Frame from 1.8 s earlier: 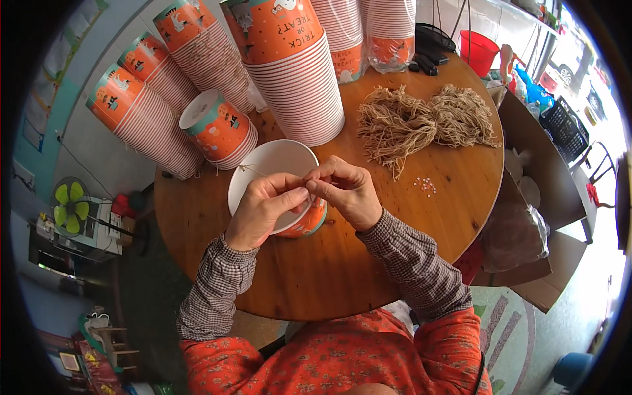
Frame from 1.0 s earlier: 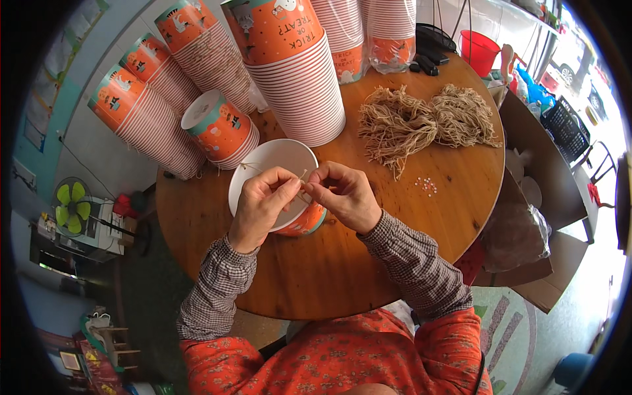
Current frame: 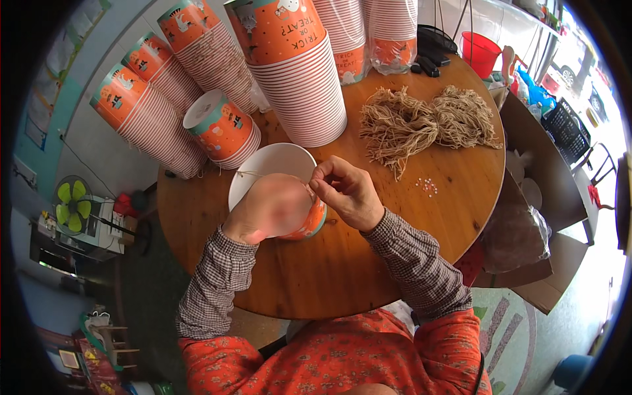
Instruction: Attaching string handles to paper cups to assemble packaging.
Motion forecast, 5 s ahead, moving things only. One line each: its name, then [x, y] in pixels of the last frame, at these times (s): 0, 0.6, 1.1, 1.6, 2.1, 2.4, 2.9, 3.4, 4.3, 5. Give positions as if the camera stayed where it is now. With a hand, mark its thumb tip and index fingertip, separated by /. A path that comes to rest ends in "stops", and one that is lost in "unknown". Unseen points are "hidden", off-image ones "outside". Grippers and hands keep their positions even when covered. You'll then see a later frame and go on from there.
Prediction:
orange Halloween paper cup: [278, 188] [279, 187] [279, 188] [279, 188] [280, 187] [285, 191] [282, 193] [278, 191] [284, 192] [296, 198]
piece of tan twine: [307, 185] [309, 179] [310, 182] [312, 181] [315, 183] [298, 184] [300, 182] [296, 179] [301, 180] [332, 192]
left hand: [299, 184]/[308, 190] [295, 179]/[304, 181] [299, 182]/[308, 181] [299, 184]/[303, 184] [304, 192]/[311, 189] [311, 208]/[317, 205] [296, 215]/[302, 214] [311, 209]/[312, 204] [306, 210]/[306, 208] [311, 240]/[306, 239]
right hand: [315, 185]/[314, 182] [319, 175]/[317, 173] [320, 173]/[320, 172] [325, 166]/[324, 167] [330, 162]/[330, 165] [322, 175]/[322, 176] [317, 186]/[315, 177] [321, 197]/[320, 187] [313, 194]/[318, 190] [348, 158]/[354, 145]

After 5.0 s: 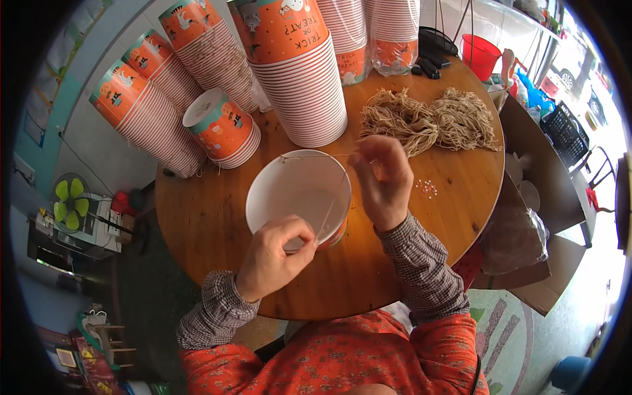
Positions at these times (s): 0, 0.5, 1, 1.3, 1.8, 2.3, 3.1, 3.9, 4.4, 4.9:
orange Halloween paper cup: [298, 198] [301, 194] [276, 181] [301, 196] [232, 122] [209, 110] [218, 121] stops
orange Halloween paper cup: [279, 28] [279, 28] [279, 28] [279, 28] [279, 28] [279, 28] [279, 28] [279, 28] [278, 21] outside
piece of tan twine: [334, 193] [338, 202] [279, 231] [275, 256] hidden hidden hidden hidden hidden hidden
left hand: [312, 241]/[307, 240] [310, 241]/[309, 235] [272, 229]/[275, 226] [270, 248]/[272, 240] [192, 159]/[194, 156] [197, 144]/[201, 143] [208, 130]/[178, 125] [320, 198]/[316, 183] unknown
right hand: [350, 159]/[357, 146] [361, 148]/[364, 143] [333, 177]/[322, 163] [343, 155]/[333, 150] [331, 172]/[327, 167] [331, 177]/[328, 165] [348, 167]/[349, 160] [345, 84]/[345, 76] outside unknown

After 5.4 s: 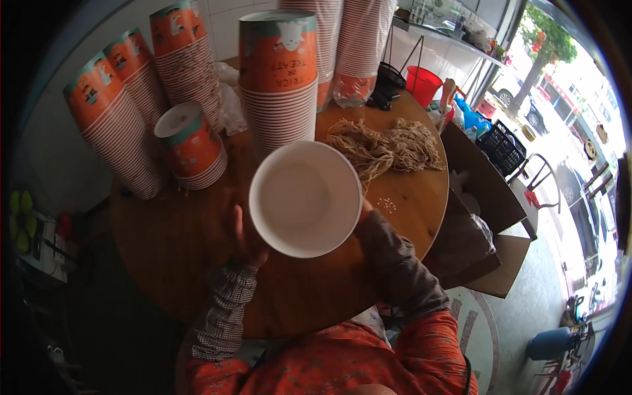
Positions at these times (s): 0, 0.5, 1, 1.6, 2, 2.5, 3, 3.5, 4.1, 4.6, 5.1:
orange Halloween paper cup: [306, 198] [260, 191] [255, 183] [255, 183] [255, 183] [255, 183] [255, 183] [258, 183] [265, 190] [254, 193] [253, 191]
piece of tan twine: hidden hidden [363, 163] [325, 192] [326, 191] [324, 194] [326, 196] [315, 189] [335, 189] [317, 203] [318, 206]
left hand: [276, 233]/[237, 202] [267, 226]/[275, 219] [274, 227]/[274, 217] [275, 231]/[272, 237] [270, 231]/[269, 232] [273, 229]/[272, 225] [270, 228]/[269, 226] [271, 214]/[268, 202] [245, 210]/[242, 203] [263, 218]/[261, 208] [269, 221]/[266, 211]
right hand: [339, 180]/[322, 181] [359, 161]/[362, 160] [329, 178]/[327, 176] [285, 239]/[280, 228] [289, 234]/[288, 224] [292, 229]/[292, 224] [291, 229]/[289, 224] [320, 188]/[319, 192] [299, 216]/[300, 210] [282, 260]/[279, 254] [282, 259]/[278, 250]

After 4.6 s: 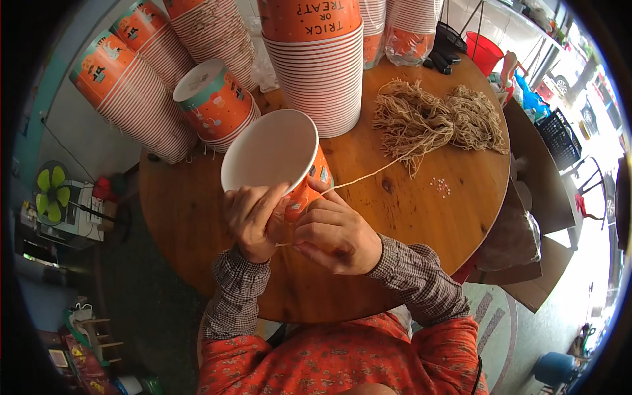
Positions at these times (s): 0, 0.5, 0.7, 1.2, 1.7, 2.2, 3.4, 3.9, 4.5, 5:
orange Halloween paper cup: [276, 163] [276, 160] [279, 158] [278, 152] [262, 159] [269, 156] [278, 152] stops
piece of tan twine: [354, 182] [356, 183] [356, 183] [378, 194] [377, 188] [382, 187] [383, 180] [383, 181] [385, 181] [392, 179]
left hand: [285, 195]/[283, 182] [293, 198]/[291, 185] [292, 196]/[293, 185] [288, 190]/[288, 178] [292, 183]/[296, 158] [290, 180]/[287, 176] [303, 190]/[297, 196] [305, 195]/[298, 200] [309, 194]/[304, 194] [308, 183]/[294, 163]
right hand: [303, 249]/[299, 242] [305, 244]/[300, 235] [305, 239]/[300, 231] [311, 225]/[313, 219] [313, 196]/[315, 193] [320, 186]/[321, 185] [319, 202]/[321, 194] [314, 206]/[317, 200] [318, 196]/[317, 196] [334, 168]/[331, 172]

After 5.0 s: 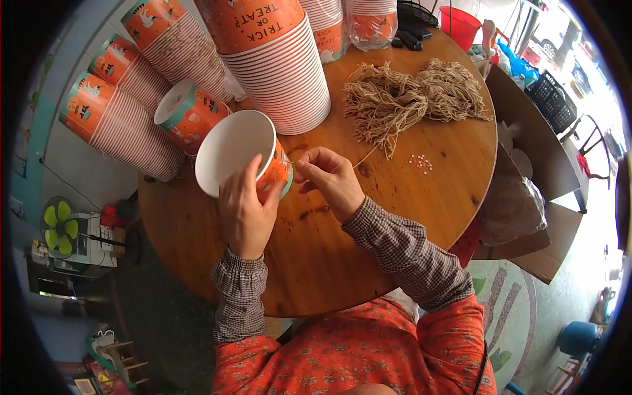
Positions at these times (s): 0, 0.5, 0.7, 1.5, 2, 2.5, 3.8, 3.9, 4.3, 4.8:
orange Halloween paper cup: [243, 156] [256, 174] [257, 174] [252, 173] [243, 179] [244, 186] [243, 178] [237, 177] [260, 189] [260, 189]
piece of tan twine: [359, 163] [353, 171] [352, 172] [353, 172] [352, 173] [344, 173] [295, 175] [293, 179] [311, 228] [321, 218]
left hand: [275, 180]/[258, 163] [260, 197]/[252, 183] [260, 198]/[253, 180] [268, 194]/[273, 181] [271, 193]/[273, 187] [268, 189]/[271, 183] [243, 167]/[245, 170] [242, 168]/[245, 169] [283, 192]/[288, 188] [299, 204]/[303, 200]
right hand: [298, 161]/[298, 166] [284, 186]/[287, 181] [284, 189]/[288, 185] [288, 192]/[292, 185] [287, 195]/[287, 184] [282, 199]/[279, 186] [304, 181]/[303, 173] [299, 187]/[296, 179] [297, 194]/[289, 184] [306, 190]/[301, 182]

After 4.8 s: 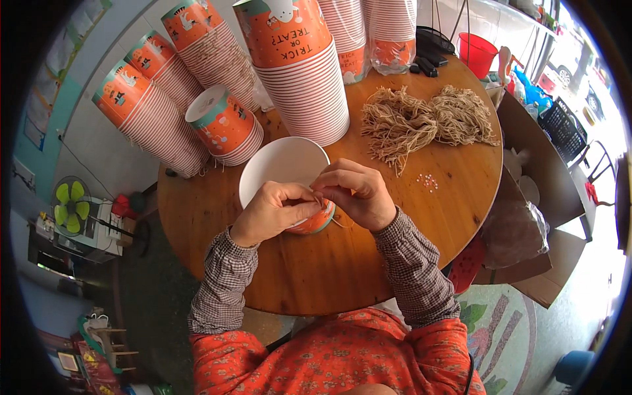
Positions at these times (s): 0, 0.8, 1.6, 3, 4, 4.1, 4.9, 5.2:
piece of tan twine: [334, 219] [345, 224] [340, 225] [341, 223] [314, 200] [314, 200] [309, 193] [315, 190]
left hand: [316, 206]/[319, 203] [318, 197]/[323, 194] [320, 200]/[321, 200] [322, 194]/[325, 193] [309, 187]/[313, 187] [309, 186]/[312, 187] [305, 183]/[299, 180] [306, 188]/[306, 182]
right hand: [323, 192]/[320, 185] [324, 186]/[326, 182] [318, 202]/[328, 197] [328, 197]/[337, 197] [319, 185]/[318, 179] [318, 187]/[318, 180] [316, 192]/[319, 189] [320, 189]/[319, 187]

